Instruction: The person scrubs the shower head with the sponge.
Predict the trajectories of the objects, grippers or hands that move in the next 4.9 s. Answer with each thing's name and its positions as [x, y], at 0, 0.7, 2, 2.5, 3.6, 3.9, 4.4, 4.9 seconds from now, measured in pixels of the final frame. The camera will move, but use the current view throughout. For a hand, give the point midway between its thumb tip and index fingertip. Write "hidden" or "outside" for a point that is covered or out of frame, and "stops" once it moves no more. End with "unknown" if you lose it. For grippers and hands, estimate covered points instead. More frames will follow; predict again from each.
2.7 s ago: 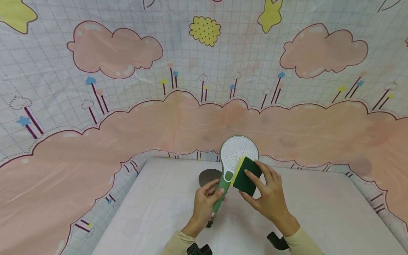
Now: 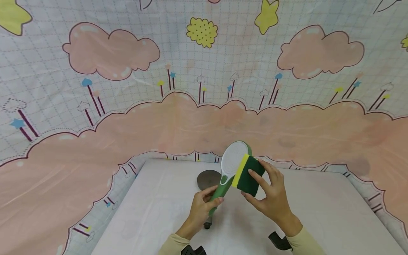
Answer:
green shower head: [226, 178] [227, 183] [228, 178] [226, 177] [224, 173] [225, 173] [222, 173] [220, 172]
green and yellow sponge: [249, 174] [259, 168] [246, 175] [241, 180] [230, 197] [235, 191] [235, 190] [231, 197]
right hand: [242, 182] [255, 173] [239, 182] [234, 187] [223, 203] [228, 198] [228, 196] [224, 204]

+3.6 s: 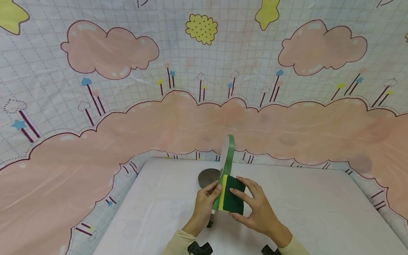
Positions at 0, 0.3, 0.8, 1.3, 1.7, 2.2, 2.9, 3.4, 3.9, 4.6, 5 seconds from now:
green and yellow sponge: [232, 195] [237, 189] [237, 188] [233, 195] [233, 197] [235, 194] [246, 182] [247, 182] [252, 175] [243, 181] [242, 179]
right hand: [225, 201] [230, 196] [230, 194] [226, 202] [225, 205] [227, 201] [238, 190] [240, 188] [245, 181] [236, 187] [235, 185]

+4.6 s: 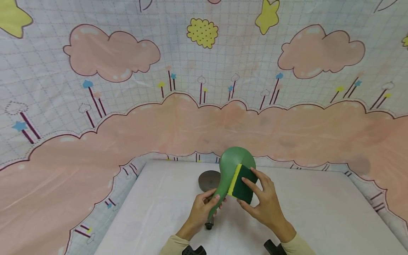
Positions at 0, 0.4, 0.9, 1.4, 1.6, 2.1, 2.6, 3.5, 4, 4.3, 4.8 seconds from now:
green shower head: [227, 180] [226, 179] [229, 181] [231, 183] [231, 183] [236, 187] [234, 189] [236, 189] [234, 182] [233, 180] [230, 177]
green and yellow sponge: [243, 183] [242, 181] [249, 179] [249, 178] [248, 179] [256, 175] [252, 178] [259, 175] [252, 177] [250, 177] [245, 181]
left hand: [217, 192] [217, 192] [218, 195] [219, 198] [220, 198] [222, 203] [223, 203] [223, 203] [221, 197] [221, 194] [219, 188]
right hand: [236, 189] [235, 187] [243, 185] [243, 184] [242, 185] [250, 181] [246, 184] [253, 180] [245, 182] [244, 183] [238, 188]

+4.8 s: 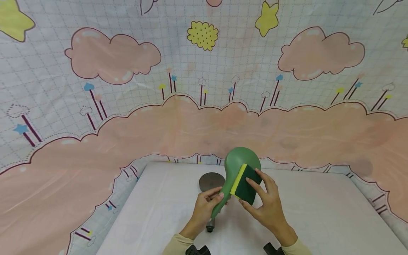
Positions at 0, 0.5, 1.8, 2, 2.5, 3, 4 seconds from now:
green shower head: [231, 179] [230, 177] [235, 177] [239, 181] [244, 187] [247, 190] [248, 194]
green and yellow sponge: [246, 183] [241, 189] [261, 198] [273, 195] [282, 196] [284, 198] [281, 201]
left hand: [220, 191] [221, 188] [229, 189] [233, 191] [241, 194] [244, 197] [242, 204]
right hand: [239, 190] [234, 195] [254, 204] [265, 201] [274, 201] [276, 202] [273, 205]

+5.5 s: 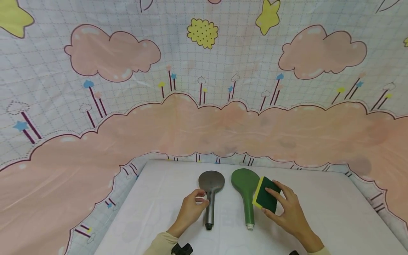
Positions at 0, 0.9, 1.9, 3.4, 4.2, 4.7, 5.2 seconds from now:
gray shower head: [211, 193] [211, 193] [211, 192] [218, 168] [218, 167] [222, 169] [224, 172]
green and yellow sponge: [266, 195] [262, 194] [263, 194] [248, 182] [236, 194] [235, 195] [238, 187]
left hand: [203, 197] [204, 201] [208, 200] [212, 182] [214, 181] [216, 183] [217, 187]
right hand: [260, 200] [255, 199] [257, 199] [242, 188] [228, 201] [227, 202] [230, 195]

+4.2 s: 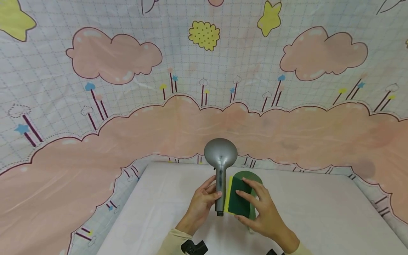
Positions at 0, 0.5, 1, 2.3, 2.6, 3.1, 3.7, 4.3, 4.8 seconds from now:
gray shower head: [221, 169] [224, 171] [226, 174] [225, 174] [227, 175] [230, 177] stops
green and yellow sponge: [238, 197] [238, 197] [241, 189] [238, 196] [239, 195] [245, 188] [242, 191] [247, 187] [251, 185]
left hand: [216, 184] [218, 185] [220, 190] [217, 189] [219, 191] stops
right hand: [231, 203] [230, 205] [233, 197] [230, 204] [232, 203] [238, 196] [236, 198] [241, 194] [243, 193]

